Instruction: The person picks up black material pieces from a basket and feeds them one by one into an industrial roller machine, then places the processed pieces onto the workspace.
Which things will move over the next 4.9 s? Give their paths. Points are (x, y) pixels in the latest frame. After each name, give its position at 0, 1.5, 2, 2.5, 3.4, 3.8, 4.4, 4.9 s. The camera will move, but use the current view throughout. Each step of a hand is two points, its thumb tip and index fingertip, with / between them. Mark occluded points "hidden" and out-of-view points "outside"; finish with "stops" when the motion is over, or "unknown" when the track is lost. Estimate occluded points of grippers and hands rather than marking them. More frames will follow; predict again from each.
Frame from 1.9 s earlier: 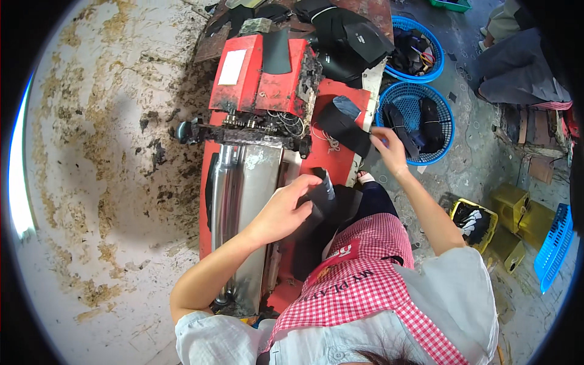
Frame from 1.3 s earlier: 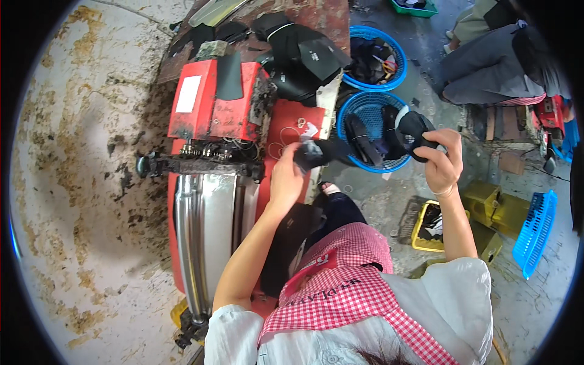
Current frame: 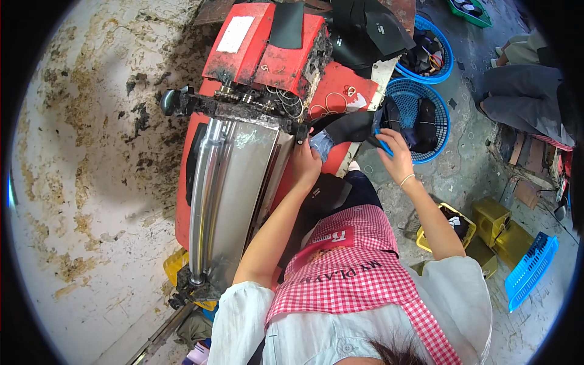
black material bundle with bluish end: (347, 130) (325, 185) (371, 160) (363, 162) (362, 127) (354, 189) (370, 172) (369, 176)
left hand: (311, 150)/(310, 128) (309, 184)/(309, 174) (312, 209)/(308, 197) (361, 157)/(374, 142) (324, 129)/(361, 120) (349, 166)/(358, 154) (344, 140)/(351, 143) (335, 143)/(332, 162)
right hand: (379, 150)/(378, 136) (326, 195)/(326, 170) (384, 151)/(383, 148) (402, 162)/(397, 138) (329, 143)/(326, 136) (354, 155)/(348, 145) (386, 184)/(381, 183) (384, 183)/(381, 182)

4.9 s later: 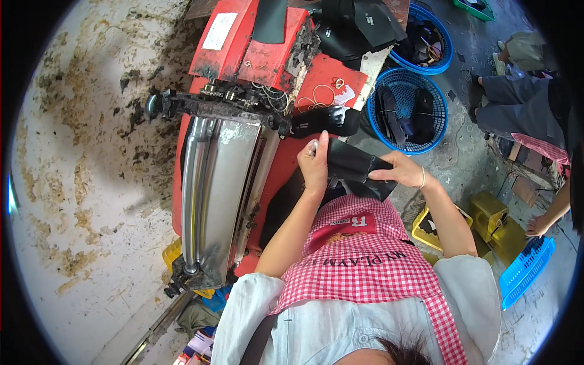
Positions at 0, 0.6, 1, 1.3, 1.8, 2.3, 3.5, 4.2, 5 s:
black material bundle with bluish end: (356, 168) (363, 147) (339, 114) (329, 110) stops
black shoe upper piece: hidden hidden hidden hidden hidden hidden hidden (297, 205) (246, 170)
left hand: (323, 134)/(319, 154) (326, 149)/(318, 138) (287, 174)/(294, 167) (299, 193)/(308, 172) (351, 186)/(364, 173) (298, 245)/(292, 248) (312, 262)/(319, 242) (198, 156)/(188, 139) (198, 145)/(207, 144)
right hand: (371, 175)/(369, 174) (379, 152)/(366, 138) (340, 108)/(334, 93) (299, 199)/(288, 188) (342, 179)/(331, 176) (292, 216)/(281, 212) (303, 237)/(309, 230) (288, 215)/(279, 212) (256, 178)/(250, 148)

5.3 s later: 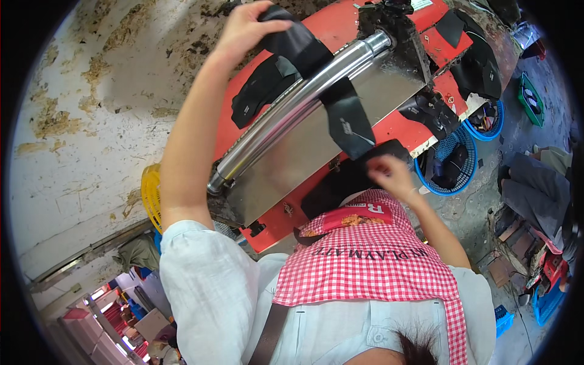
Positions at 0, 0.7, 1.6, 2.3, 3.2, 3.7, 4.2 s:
black shoe upper piece: (324, 78) (247, 15) (285, 66) (278, 71) hidden hidden hidden
black shoe upper piece: hidden hidden hidden (348, 189) (344, 122) (253, 35) (285, 72)
left hand: (283, 24)/(281, 20) outside (288, 88)/(275, 64) (365, 71)/(345, 40) (305, 63)/(302, 64) outside (277, 46)/(285, 43)
right hand: (369, 176)/(368, 163) (339, 202)/(334, 197) (341, 201)/(333, 197) (359, 191)/(356, 185) (373, 152)/(380, 128) (331, 188)/(321, 182) (349, 187)/(348, 180)

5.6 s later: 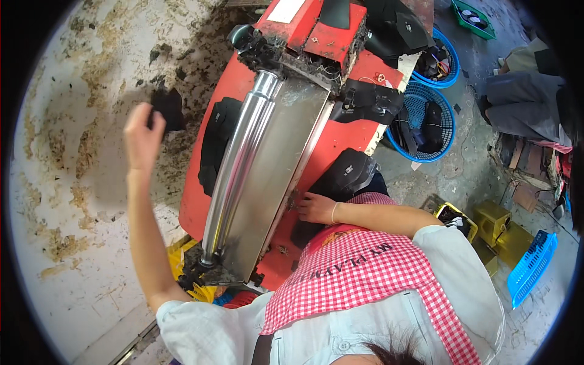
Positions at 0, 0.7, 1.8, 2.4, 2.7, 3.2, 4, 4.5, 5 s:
black shoe upper piece: (167, 109) (213, 140) hidden hidden hidden hidden hidden hidden hidden
black shoe upper piece: hidden (278, 161) (179, 91) (210, 147) (206, 140) hidden hidden hidden hidden
black shoe upper piece: hidden hidden hidden (296, 216) (269, 165) (197, 141) (215, 144) (208, 135) hidden
black shoe upper piece: hidden hidden hidden hidden hidden hidden hidden (281, 179) (208, 145)
left hand: (144, 114)/(141, 107) (231, 133)/(230, 136) (138, 134)/(138, 138) (206, 170)/(204, 162) (236, 138)/(238, 141) (131, 132)/(130, 130) (208, 143)/(217, 135) (230, 145)/(232, 145) (160, 128)/(157, 127)
right hand: (306, 217)/(302, 216) (291, 164)/(289, 133) (308, 223)/(299, 222) (311, 206)/(304, 197) (283, 164)/(274, 136) (309, 221)/(302, 222) (308, 220)/(305, 219) (290, 168)/(285, 147) (311, 215)/(304, 209)

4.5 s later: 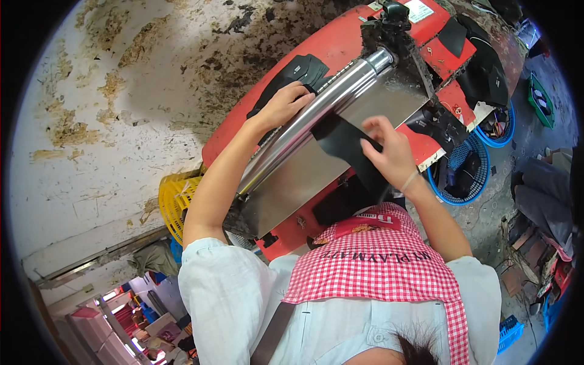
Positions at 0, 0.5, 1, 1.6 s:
black shoe upper piece: (351, 151) (302, 84) (265, 61) (272, 111)
black shoe upper piece: hidden hidden (355, 185) (314, 97)
left hand: (309, 97)/(308, 99) (257, 44)/(254, 42) (230, 35)/(239, 27) (272, 56)/(272, 53)
right hand: (361, 145)/(366, 125) (344, 199)/(339, 190) (363, 189)/(364, 172) (359, 197)/(354, 186)

